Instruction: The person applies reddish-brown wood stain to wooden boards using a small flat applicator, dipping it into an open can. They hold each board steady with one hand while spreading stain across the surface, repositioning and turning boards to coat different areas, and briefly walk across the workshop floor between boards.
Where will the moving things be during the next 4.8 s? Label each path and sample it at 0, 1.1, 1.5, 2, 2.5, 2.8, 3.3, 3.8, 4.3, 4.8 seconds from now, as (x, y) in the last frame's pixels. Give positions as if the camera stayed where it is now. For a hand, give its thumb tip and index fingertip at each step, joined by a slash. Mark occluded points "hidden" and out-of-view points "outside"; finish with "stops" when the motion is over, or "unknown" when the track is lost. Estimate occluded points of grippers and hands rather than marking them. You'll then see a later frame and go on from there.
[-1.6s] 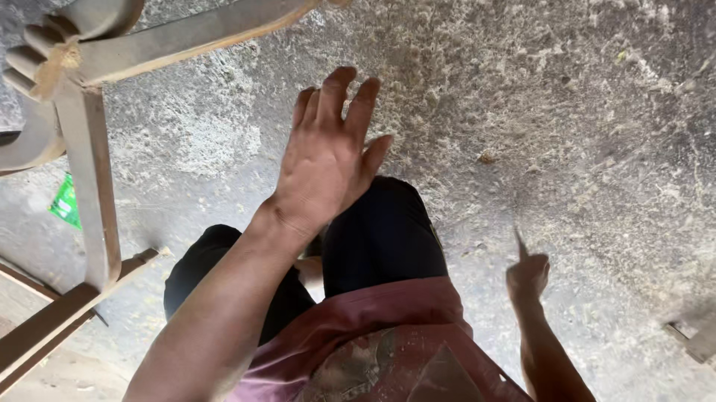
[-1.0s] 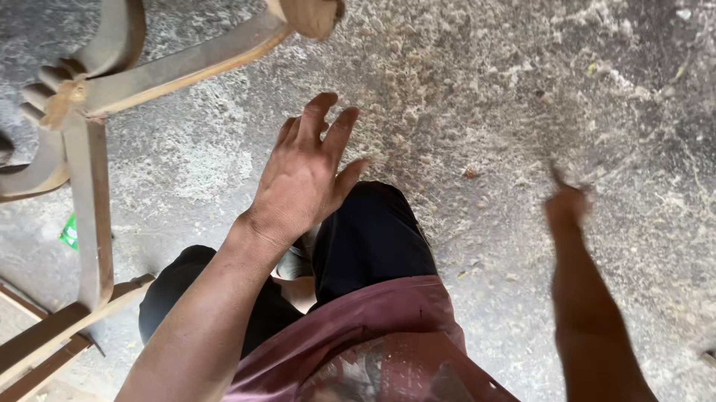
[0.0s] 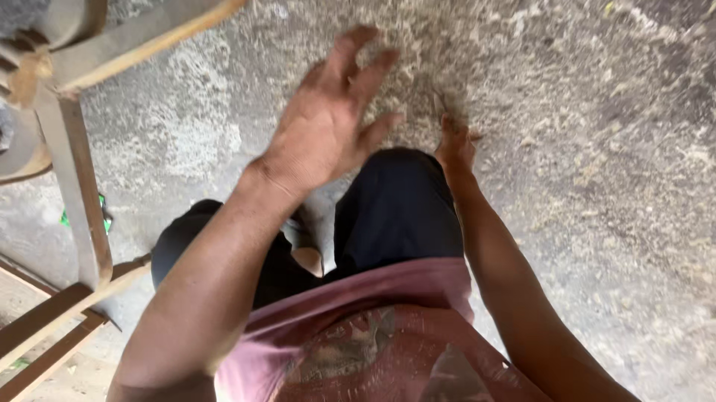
small flat knife: (444, 109) (447, 172) (453, 186) (465, 211) (480, 165) outside hidden hidden hidden hidden
left hand: (391, 120)/(392, 53) (390, 124)/(392, 59) (414, 124)/(421, 69) (353, 280)/(343, 274) outside unknown
right hand: (438, 122)/(442, 104) (455, 170)/(447, 142) (421, 149)/(421, 139) (481, 236)/(486, 233) (544, 213)/(540, 186) outside unknown

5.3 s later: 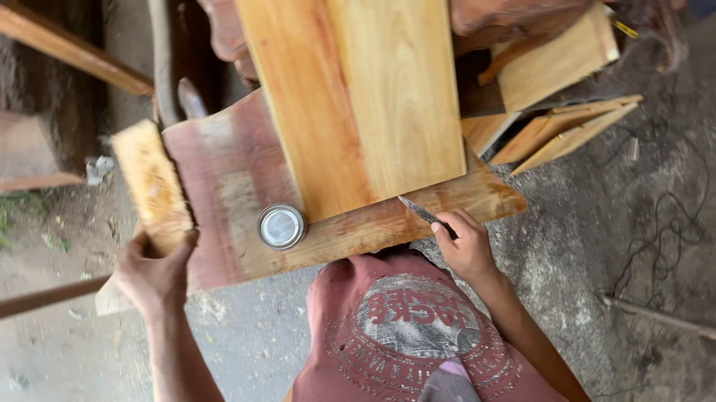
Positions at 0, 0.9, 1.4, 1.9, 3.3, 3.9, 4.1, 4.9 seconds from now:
small flat knife: (424, 214) (541, 255) (479, 202) (389, 223) (546, 273) (569, 254) (602, 249) (571, 262)
yellow wood stain can: (284, 227) (284, 227) (284, 227) (274, 224) (329, 235) hidden hidden hidden
round metal can lid: (281, 227) (281, 227) (281, 227) (269, 224) (317, 231) hidden hidden hidden
right hand: (436, 223)/(437, 216) (539, 265)/(541, 261) (489, 213)/(491, 207) (408, 234)/(407, 226) (539, 292)/(537, 285) (566, 274)/(565, 271) (600, 267)/(598, 266) (575, 274)/(568, 272)

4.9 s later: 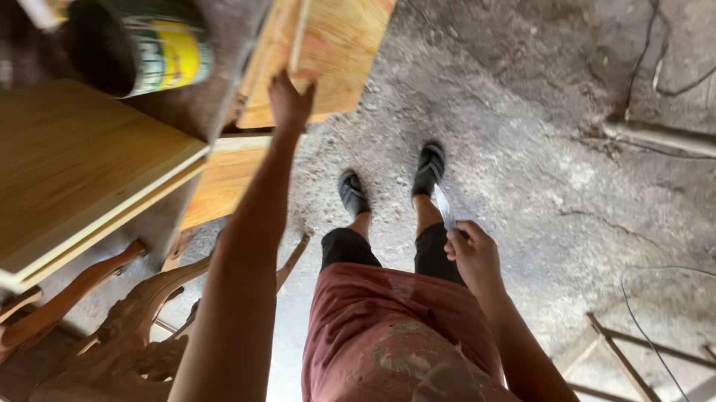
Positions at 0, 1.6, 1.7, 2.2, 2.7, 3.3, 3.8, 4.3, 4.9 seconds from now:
small flat knife: (445, 211) (538, 294) (576, 274) (674, 221) (655, 232) outside (636, 192) (517, 249) (572, 247)
short wooden board with reddish patches: (339, 50) (656, 191) (653, 199) (624, 205) (647, 228) (631, 173) (642, 159) stops
left hand: (324, 66)/(282, 37) (657, 189)/(675, 185) (657, 199)/(669, 198) outside outside (565, 179)/(565, 161) (591, 173)/(593, 155) (508, 206)/(493, 212) (471, 267)/(455, 265)
right hand: (451, 231)/(446, 229) (531, 300)/(526, 297) (568, 271)/(560, 276) (671, 199)/(652, 208) (652, 211)/(635, 213) (699, 158)/(678, 165) (634, 181)/(624, 192) (514, 263)/(512, 259) (557, 272)/(560, 261)

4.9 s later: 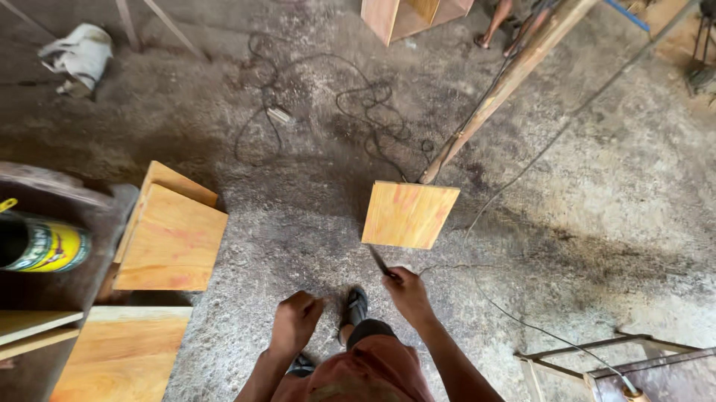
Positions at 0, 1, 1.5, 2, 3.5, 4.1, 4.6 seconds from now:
small flat knife: (381, 262) (329, 285) (272, 335) outside outside outside outside
left hand: (321, 303)/(311, 309) (283, 361)/(282, 371) outside outside outside outside outside
right hand: (385, 282)/(386, 278) (344, 294)/(341, 288) (296, 340)/(290, 330) outside/(251, 399) outside outside outside

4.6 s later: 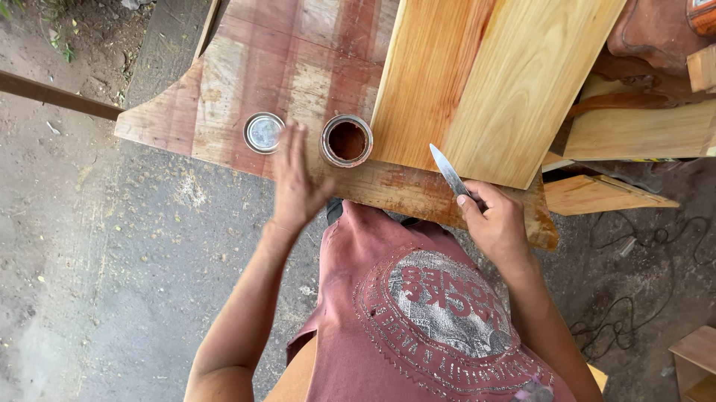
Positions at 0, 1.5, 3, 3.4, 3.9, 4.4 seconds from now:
small flat knife: (451, 175) (447, 129) (411, 149) (417, 116) (405, 141) (411, 109)
yellow wood stain can: (347, 142) (330, 105) (326, 97) (326, 95) (327, 94) (332, 91)
left hand: (333, 180)/(298, 127) (350, 118)/(304, 89) (346, 107)/(291, 85) (348, 107)/(295, 87) (349, 110)/(297, 88) (353, 106)/(299, 85)
right hand: (461, 197)/(464, 184) (469, 141)/(463, 131) (441, 138)/(425, 129) (435, 128)/(422, 119) (438, 123)/(425, 116) (430, 126)/(418, 115)

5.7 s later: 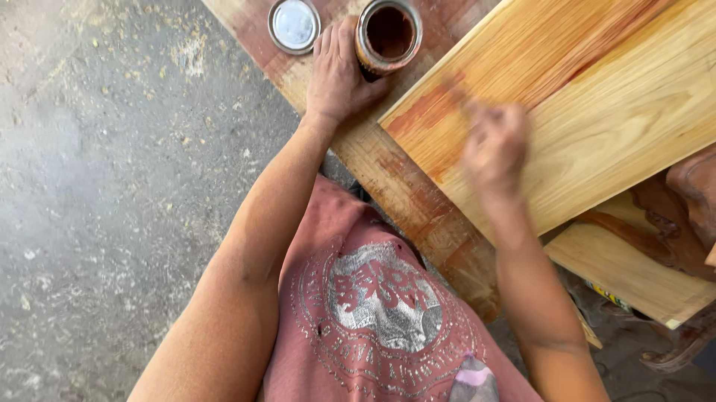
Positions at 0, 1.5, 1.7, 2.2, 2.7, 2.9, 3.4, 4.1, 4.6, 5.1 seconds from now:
small flat knife: (461, 96) hidden (401, 61) (525, 90) (486, 121) (534, 63) (457, 142) (434, 168) (534, 64) (561, 29)
yellow wood stain can: (387, 37) (386, 55) (383, 56) (385, 46) (389, 43) (386, 42) (387, 41) (387, 40) (392, 39) (393, 39)
left hand: (399, 68)/(362, 2) (393, 82)/(366, 8) (386, 79)/(359, 5) (394, 83)/(361, 26) (398, 81)/(361, 21) (397, 78)/(361, 20) (395, 79)/(361, 21) (395, 77)/(360, 20) (398, 75)/(360, 16) (399, 76)/(363, 21)
right hand: (474, 134)/(466, 117) (410, 79)/(416, 70) (424, 79)/(427, 81) (539, 120)/(540, 99) (516, 132)/(509, 116) (535, 110)/(530, 90) (505, 140)/(488, 125) (480, 162)/(468, 148) (545, 100)/(539, 80) (551, 73)/(554, 49)

